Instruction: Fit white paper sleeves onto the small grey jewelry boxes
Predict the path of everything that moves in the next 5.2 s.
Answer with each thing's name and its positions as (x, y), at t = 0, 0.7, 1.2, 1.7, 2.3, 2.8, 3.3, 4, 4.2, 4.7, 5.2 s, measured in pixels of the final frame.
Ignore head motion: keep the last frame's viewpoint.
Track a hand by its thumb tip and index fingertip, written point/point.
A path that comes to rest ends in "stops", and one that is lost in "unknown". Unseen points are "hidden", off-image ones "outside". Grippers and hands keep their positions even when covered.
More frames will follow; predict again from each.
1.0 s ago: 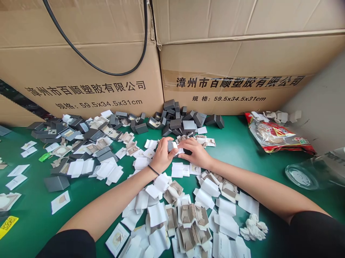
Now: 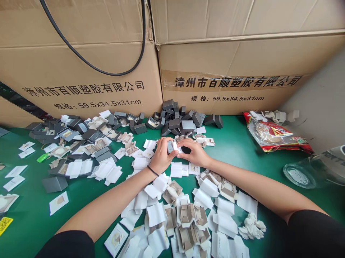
small grey jewelry box: (171, 146) (168, 145) (168, 145) (169, 146) (172, 147) (172, 147) (172, 147) (172, 145) (178, 139) stops
white paper sleeve: (177, 147) (174, 147) (174, 147) (176, 148) (181, 151) (180, 153) (181, 153) (181, 152) (182, 146) (181, 148) (180, 148)
left hand: (179, 153)/(174, 142) (175, 148)/(171, 140) (175, 146)/(171, 140) (176, 148)/(172, 141) (180, 153)/(172, 140) (180, 152)/(173, 142) (181, 152)/(173, 142) (179, 151)/(174, 139) (177, 148)/(170, 134) (179, 148)/(177, 142) (179, 147)/(178, 138)
right hand: (176, 155)/(176, 148) (179, 155)/(174, 151) (179, 155)/(174, 152) (177, 158)/(176, 150) (177, 161)/(174, 148) (178, 157)/(177, 155) (178, 155)/(176, 155) (179, 156)/(177, 153) (181, 150)/(181, 145) (180, 151)/(179, 146) (180, 147)/(180, 144)

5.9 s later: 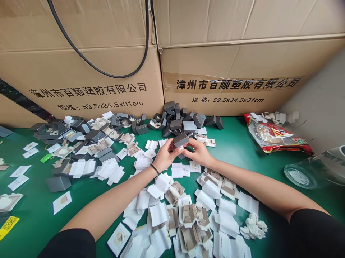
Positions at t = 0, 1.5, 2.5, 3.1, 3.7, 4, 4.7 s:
left hand: (181, 150)/(179, 141) (176, 142)/(177, 148) (178, 143)/(178, 140) (179, 145)/(180, 140) (179, 145)/(180, 143) (178, 147)/(181, 141) (176, 144)/(174, 150)
right hand: (182, 150)/(184, 148) (178, 159)/(175, 146) (183, 146)/(179, 143) (184, 142)/(184, 143) (181, 143)/(187, 144) (184, 142)/(187, 145) (181, 156)/(178, 144)

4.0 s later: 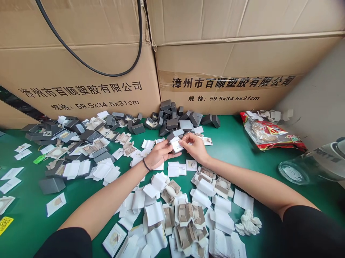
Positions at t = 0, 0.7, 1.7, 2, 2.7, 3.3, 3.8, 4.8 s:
white paper sleeve: (176, 145) (176, 145) (176, 143) (177, 143) (174, 146) (174, 147) (178, 150) (179, 153)
left hand: (174, 146)/(177, 141) (172, 143)/(170, 150) (172, 143)/(173, 146) (172, 143)/(177, 141) (173, 143)/(176, 136) (173, 144)/(176, 139) (176, 147)/(179, 140) (175, 146)/(174, 141)
right hand: (180, 141)/(184, 144) (177, 155)/(174, 143) (176, 150)/(171, 142) (181, 142)/(176, 141) (180, 145)/(178, 144) (178, 147)/(178, 148) (178, 143)/(179, 143) (181, 143)/(182, 145)

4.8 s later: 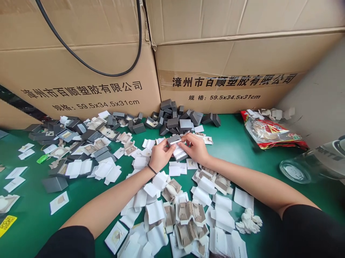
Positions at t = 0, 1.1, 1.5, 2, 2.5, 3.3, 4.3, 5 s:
small grey jewelry box: (175, 140) (182, 152) (179, 150) (183, 137) (195, 104) (200, 113) (204, 107) (204, 107)
pile of white paper sleeves: (182, 211) (182, 211) (182, 211) (182, 211) (182, 211) (182, 211) (181, 219) (178, 212)
left hand: (176, 146)/(175, 140) (181, 158)/(191, 156) (179, 158)/(190, 156) (187, 149)/(200, 150) (196, 114)/(210, 104) (224, 157)/(225, 150) (234, 219)/(225, 225) (141, 194)/(147, 161)
right hand: (181, 142)/(183, 144) (178, 151)/(179, 150) (180, 143)/(177, 147) (186, 133)/(185, 136) (207, 134)/(206, 133) (208, 83)/(199, 98) (145, 169)/(133, 173) (205, 166)/(194, 153)

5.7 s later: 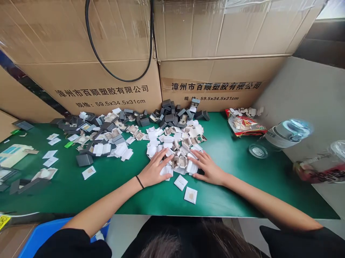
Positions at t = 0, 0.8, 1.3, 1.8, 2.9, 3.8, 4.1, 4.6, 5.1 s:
small grey jewelry box: (116, 138) (114, 136) (120, 123) (138, 132) (146, 136) (166, 127) (162, 124) (156, 120) (164, 123)
white paper sleeve: (220, 167) (220, 167) (220, 167) (220, 167) (220, 167) (204, 153) (205, 136) (194, 133) (183, 129)
left hand: (170, 175)/(174, 156) (126, 137)/(116, 135) (124, 132)/(120, 122) (140, 136)/(133, 129) (140, 137)/(148, 133) (164, 124)/(166, 120) (166, 129)/(166, 122) (156, 122)/(156, 119) (161, 124)/(161, 117)
right hand: (194, 174)/(188, 158) (199, 157)/(187, 149) (199, 146)/(194, 137) (206, 137)/(201, 135) (222, 159)/(219, 156) (204, 149)/(204, 151) (207, 132)/(209, 134) (173, 126)/(173, 128) (174, 128)/(174, 130)

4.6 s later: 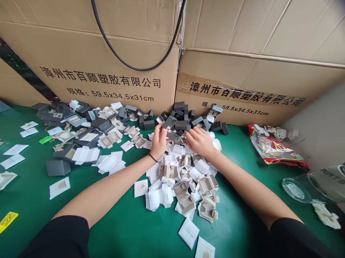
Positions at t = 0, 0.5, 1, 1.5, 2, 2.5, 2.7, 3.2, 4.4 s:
small grey jewelry box: (168, 126) (175, 132) (180, 136) (181, 136) (183, 134) (181, 136) (181, 136) (178, 134) (176, 135)
white paper sleeve: (215, 151) (202, 144) (187, 137) (183, 140) (183, 140) (181, 141) (180, 141) (178, 139) (177, 139)
left hand: (165, 129)/(165, 124) (171, 131)/(172, 122) (173, 134)/(176, 129) (175, 134)/(177, 129) (181, 138)/(180, 130) (180, 145)/(180, 133) (181, 144)/(180, 133) (180, 142)/(178, 133) (176, 134)/(175, 136)
right hand: (186, 137)/(186, 139) (186, 138)/(186, 140) (191, 134)/(188, 135) (188, 137)/(188, 138) (185, 141)/(185, 142) (184, 140)/(184, 141) (184, 140)/(183, 141) (186, 141)/(182, 146) (180, 145)/(179, 148)

